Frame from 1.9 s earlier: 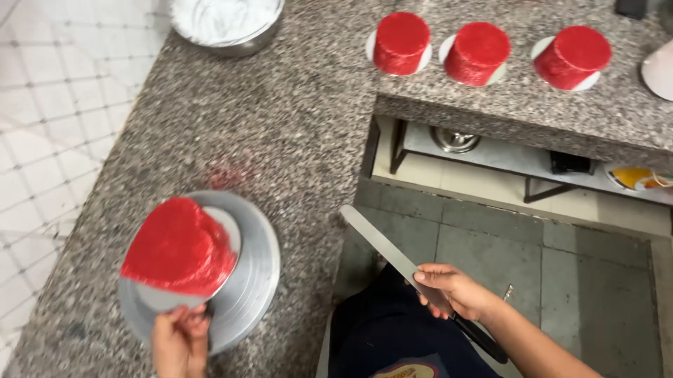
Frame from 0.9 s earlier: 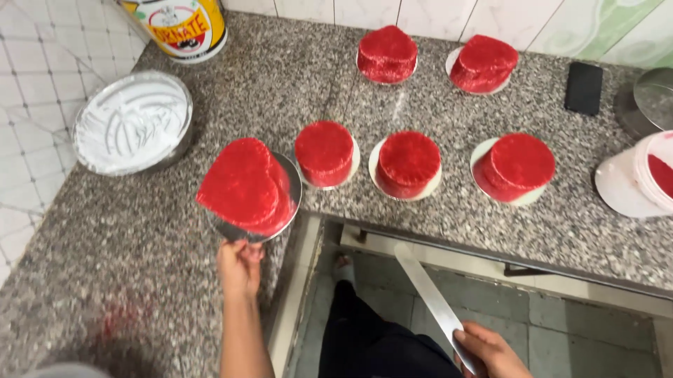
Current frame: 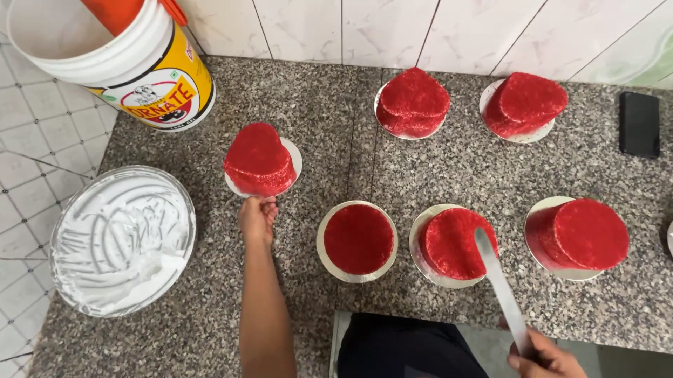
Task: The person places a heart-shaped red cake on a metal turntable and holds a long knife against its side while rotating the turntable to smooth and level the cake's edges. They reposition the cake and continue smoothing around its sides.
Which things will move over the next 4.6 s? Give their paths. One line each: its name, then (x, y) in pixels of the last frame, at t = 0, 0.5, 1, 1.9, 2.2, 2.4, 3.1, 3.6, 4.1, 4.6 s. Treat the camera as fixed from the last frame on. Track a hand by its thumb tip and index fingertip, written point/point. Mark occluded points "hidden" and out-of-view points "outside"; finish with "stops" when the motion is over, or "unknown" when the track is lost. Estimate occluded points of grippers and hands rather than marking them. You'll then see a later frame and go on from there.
speckled heart-shaped red cake on a silver board: (412, 104) (412, 104) (412, 104) (391, 91) (388, 94) (394, 96) (339, 248) outside outside outside
long knife with a black handle: (518, 331) (534, 260) (496, 193) (448, 161) (497, 171) (540, 182) (531, 224) (401, 343) outside outside
left hand: (258, 197)/(263, 195) (258, 207)/(259, 199) (299, 163)/(303, 155) (377, 123)/(378, 120) (377, 121)/(377, 120) (378, 117)/(380, 116) (322, 318)/(318, 299) outside outside outside
right hand: (511, 360)/(508, 328) (526, 277)/(539, 243) (475, 195)/(475, 180) (447, 170)/(443, 159) (495, 182)/(492, 167) (540, 199)/(536, 181) (539, 238)/(519, 243) (426, 361)/(425, 359) outside outside

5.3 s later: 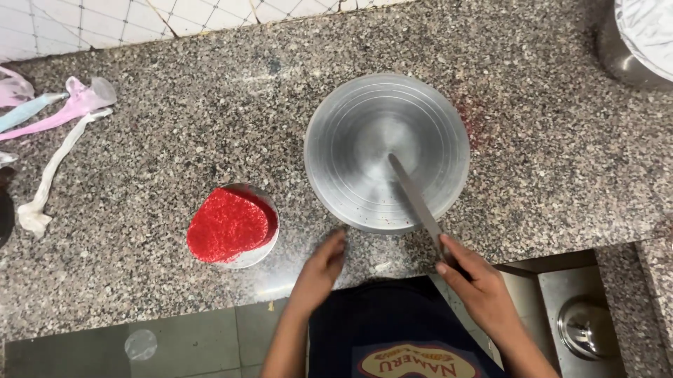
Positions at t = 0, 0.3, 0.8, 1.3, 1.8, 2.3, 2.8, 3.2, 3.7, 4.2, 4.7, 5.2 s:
speckled heart-shaped red cake on a silver board: (231, 225) (231, 225) (231, 225) (231, 225) (231, 225) (231, 225) (231, 225) (231, 225) (231, 225) (229, 208) (236, 211) (311, 179)
long knife with a black handle: (437, 237) (421, 251) (450, 243) (467, 219) (513, 224) (509, 152) (477, 161) (538, 163) (370, 264) (344, 258) (383, 266) (440, 300)
left hand: (342, 260)/(341, 232) (349, 226)/(354, 218) (323, 200)/(330, 190) (363, 225)/(362, 208) (364, 219)/(361, 202) (359, 227)/(364, 220) (355, 235)/(365, 236) (337, 266)/(341, 278) (259, 281)/(270, 275) (240, 260)/(246, 251) (239, 255)/(235, 252) (281, 229)/(285, 215)
right hand: (441, 268)/(445, 237) (424, 276)/(424, 241) (449, 264)/(448, 233) (464, 237)/(464, 205) (491, 193)/(493, 165) (503, 164)/(499, 148) (467, 164)/(468, 156) (540, 170)/(538, 171) (367, 259)/(379, 267) (339, 250)/(350, 263) (381, 258)/(382, 270) (440, 290)/(433, 303)

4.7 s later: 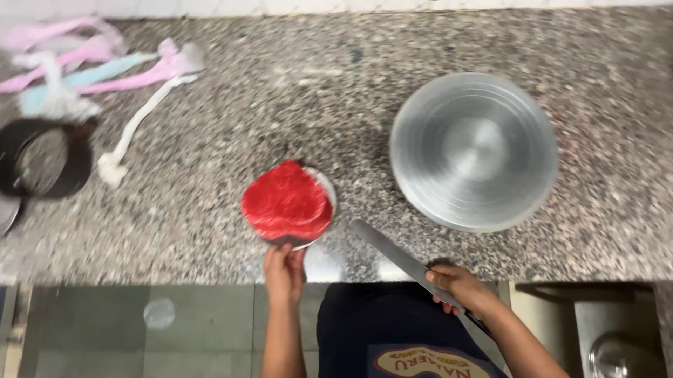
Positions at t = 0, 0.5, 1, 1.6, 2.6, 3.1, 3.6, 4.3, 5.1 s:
speckled heart-shaped red cake on a silver board: (288, 204) (370, 183) (481, 163) (496, 145) (496, 152) stops
long knife with a black handle: (429, 280) (483, 324) (502, 354) (597, 316) (574, 320) (557, 250) (549, 236) (573, 237) (550, 230)
round metal cake turntable: (474, 151) (474, 151) (474, 151) (474, 151) (490, 164) (485, 165) (492, 166) stops
left hand: (286, 247)/(283, 243) (337, 227)/(342, 215) (436, 183)/(443, 181) (443, 181)/(441, 162) (424, 181)/(406, 172) (430, 165)/(417, 165) (437, 171)/(428, 170) (436, 171)/(426, 171) (438, 174)/(430, 176)
right hand: (429, 272)/(427, 284) (485, 314)/(475, 326) (508, 347)/(494, 350) (583, 328)/(597, 305) (572, 330)/(576, 306) (544, 272)/(576, 238) (534, 260)/(565, 226) (558, 263)/(588, 233) (535, 264)/(560, 228)

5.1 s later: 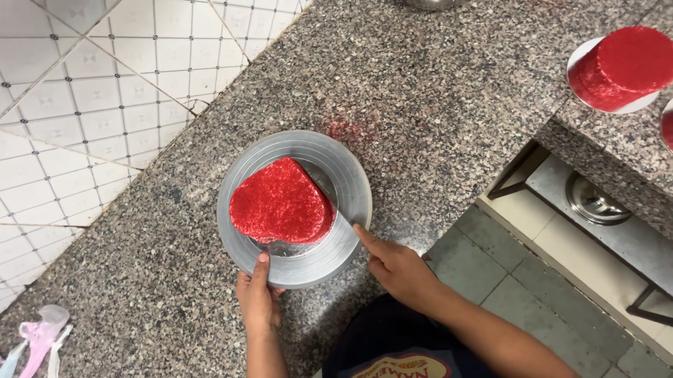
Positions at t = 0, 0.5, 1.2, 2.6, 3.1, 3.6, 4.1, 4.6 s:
long knife with a black handle: (355, 230) (358, 226) (357, 228) (355, 231) (361, 224) (366, 219) (354, 230) (358, 224)
left hand: (262, 256)/(266, 256) (260, 257)/(265, 257) (260, 256)/(263, 258) (258, 256)/(262, 257) (259, 257)/(262, 259) (257, 256)/(261, 258) (261, 263)/(267, 262) (255, 271)/(267, 269)

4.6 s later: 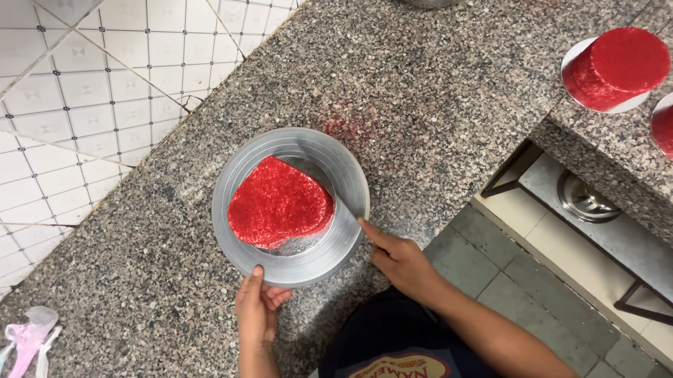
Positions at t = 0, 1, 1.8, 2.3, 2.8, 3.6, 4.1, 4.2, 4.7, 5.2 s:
long knife with a black handle: (360, 223) (358, 219) (352, 219) (352, 220) (356, 221) (365, 223) (371, 231) (367, 235) stops
left hand: (255, 270)/(267, 267) (271, 279)/(282, 283) (277, 281)/(291, 288) (283, 282)/(300, 288) (278, 281)/(295, 289) (274, 285)/(284, 286) (264, 283)/(275, 284) (260, 282)/(272, 283) (263, 283)/(272, 283) (253, 282)/(262, 279)
right hand: (375, 254)/(362, 218) (368, 245)/(356, 209) (362, 246)/(350, 210) (363, 247)/(351, 210) (367, 251)/(354, 213) (378, 257)/(366, 219) (385, 261)/(372, 225) (384, 265)/(370, 229) (386, 268)/(371, 231) (382, 271)/(368, 235)

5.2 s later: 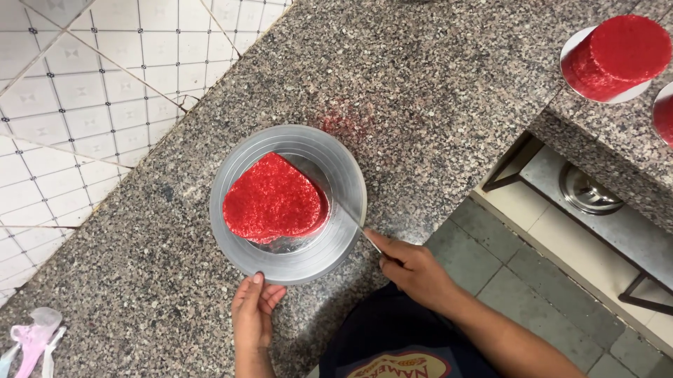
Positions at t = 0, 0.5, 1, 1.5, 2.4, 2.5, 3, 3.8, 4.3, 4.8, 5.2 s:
speckled heart-shaped red cake on a silver board: (274, 200) (275, 199) (277, 202) (282, 203) (286, 207) (286, 207) (285, 205) (281, 209) stops
long knife with a black handle: (365, 233) (363, 228) (363, 223) (362, 222) (364, 220) (364, 220) (361, 221) (382, 217) (368, 236) (363, 236) (360, 237)
left hand: (255, 277)/(264, 274) (251, 275)/(261, 273) (263, 278)/(274, 277) (266, 279)/(279, 279) (271, 283)/(283, 282) (270, 282)/(282, 283) (281, 283)/(293, 283) (263, 284)/(274, 282) (261, 283)/(270, 281) (264, 285)/(273, 281) (276, 288)/(286, 287)
right hand: (383, 265)/(368, 230) (377, 258)/(363, 224) (378, 256)/(365, 223) (376, 253)/(363, 219) (377, 249)/(363, 215) (376, 248)/(363, 214) (372, 252)/(359, 216) (386, 254)/(384, 214) (378, 270)/(369, 235) (375, 269)/(365, 234) (370, 267)/(360, 234)

